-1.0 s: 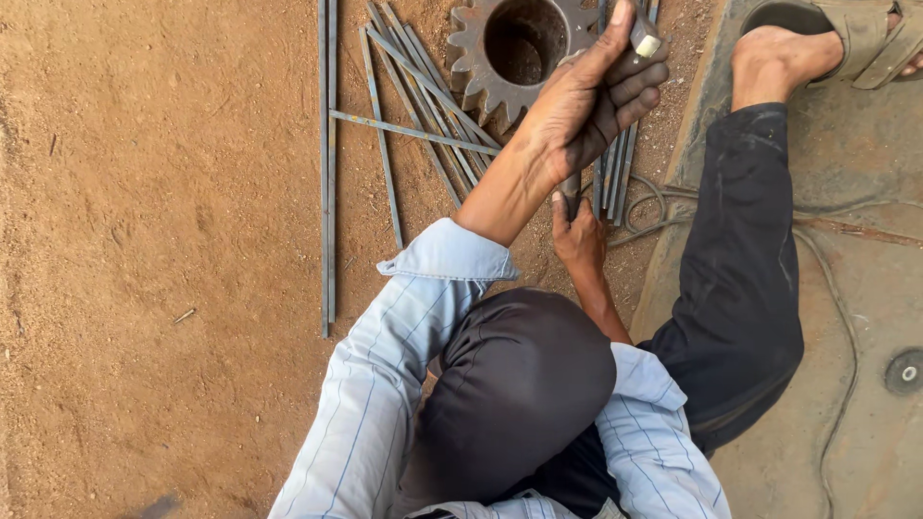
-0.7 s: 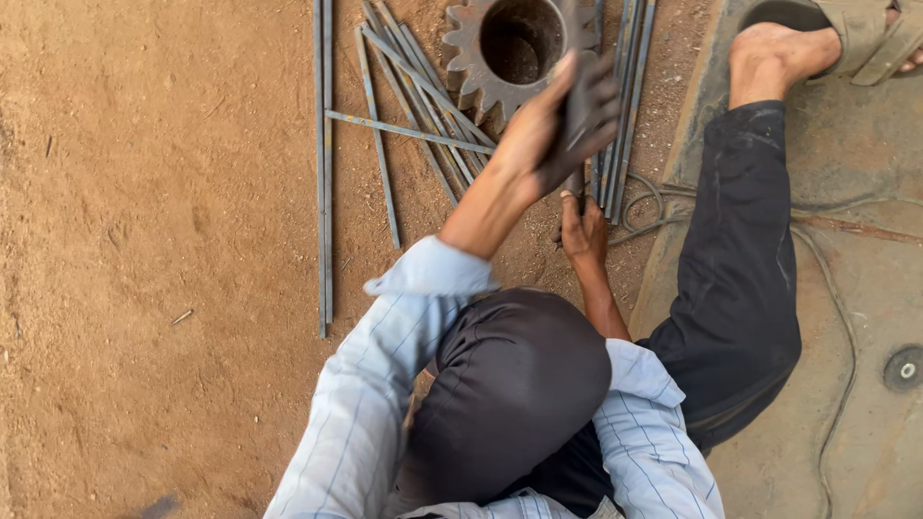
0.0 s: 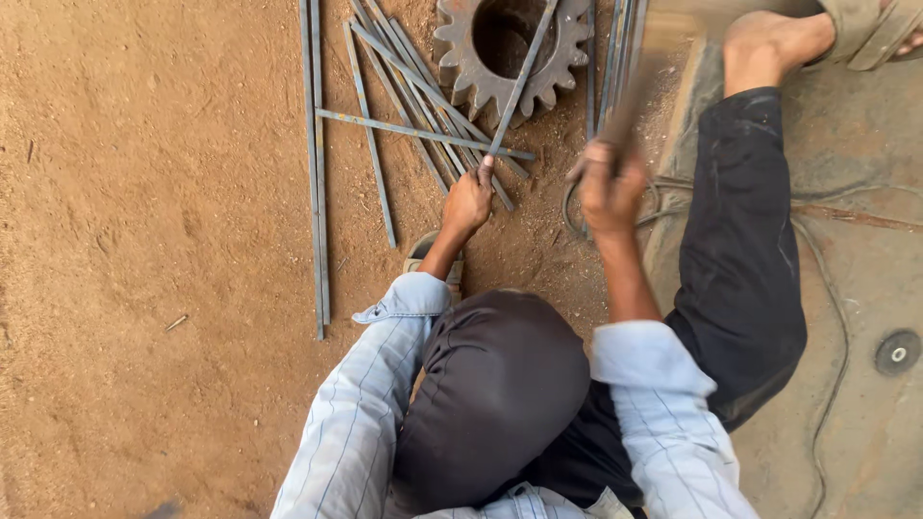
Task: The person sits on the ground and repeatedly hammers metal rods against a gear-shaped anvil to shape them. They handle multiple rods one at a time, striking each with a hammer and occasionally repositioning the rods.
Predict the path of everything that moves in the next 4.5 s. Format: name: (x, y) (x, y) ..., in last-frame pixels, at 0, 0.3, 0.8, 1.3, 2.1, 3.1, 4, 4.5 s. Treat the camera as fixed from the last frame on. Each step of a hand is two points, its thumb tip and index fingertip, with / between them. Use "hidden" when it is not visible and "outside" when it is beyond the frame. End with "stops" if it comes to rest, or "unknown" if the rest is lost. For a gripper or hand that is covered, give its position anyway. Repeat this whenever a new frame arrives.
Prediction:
long square steel rod: (524, 75) (516, 87) (504, 94) (497, 103) (629, 26) (526, 54) (532, 54) (630, 27)
wooden-handled hammer: (632, 101) (677, 88) (648, 81) (576, 105) (565, 168) (580, 79) (572, 109) (564, 174)
left hand: (491, 151)/(484, 185) (480, 172)/(473, 202) (453, 211)/(448, 241) (459, 212)/(458, 243) (592, 2)/(648, 2) (500, 127)/(498, 161) (522, 113)/(549, 128) (591, 5)/(647, 13)
right hand: (592, 147)/(583, 156) (647, 150)/(624, 153) (620, 148)/(603, 149) (559, 166)/(576, 185) (549, 180)/(560, 192) (564, 145)/(561, 162) (554, 171)/(578, 179) (542, 175)/(558, 179)

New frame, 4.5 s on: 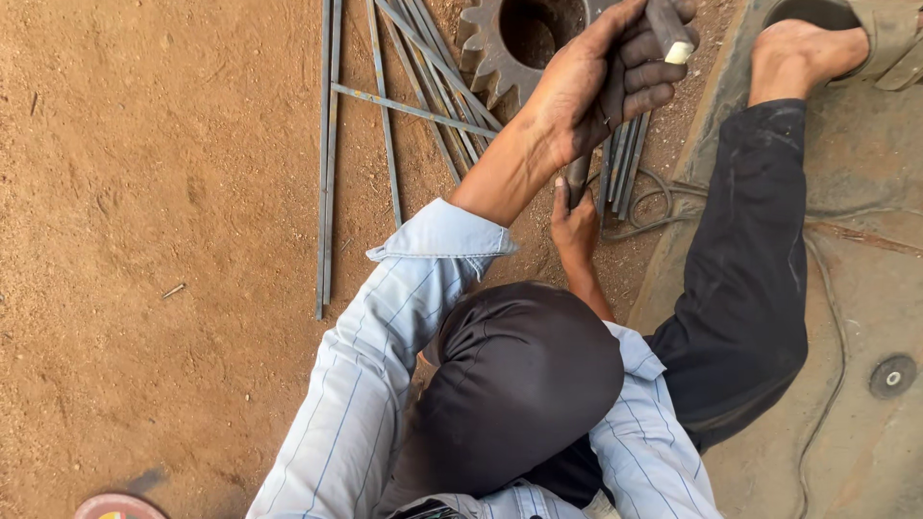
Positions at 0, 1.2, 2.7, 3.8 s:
long square steel rod: (666, 26) (515, 97) (484, 120) (579, 88)
wooden-handled hammer: (578, 173) (709, 114) (585, 94) (598, 118)
left hand: outside/(685, 12) (478, 168)/(470, 180) (417, 266)/(413, 264) (562, 75)/(597, 93)
right hand: (557, 172)/(571, 178) (676, 178)/(656, 168) (571, 159)/(582, 171) (579, 167)/(568, 186)

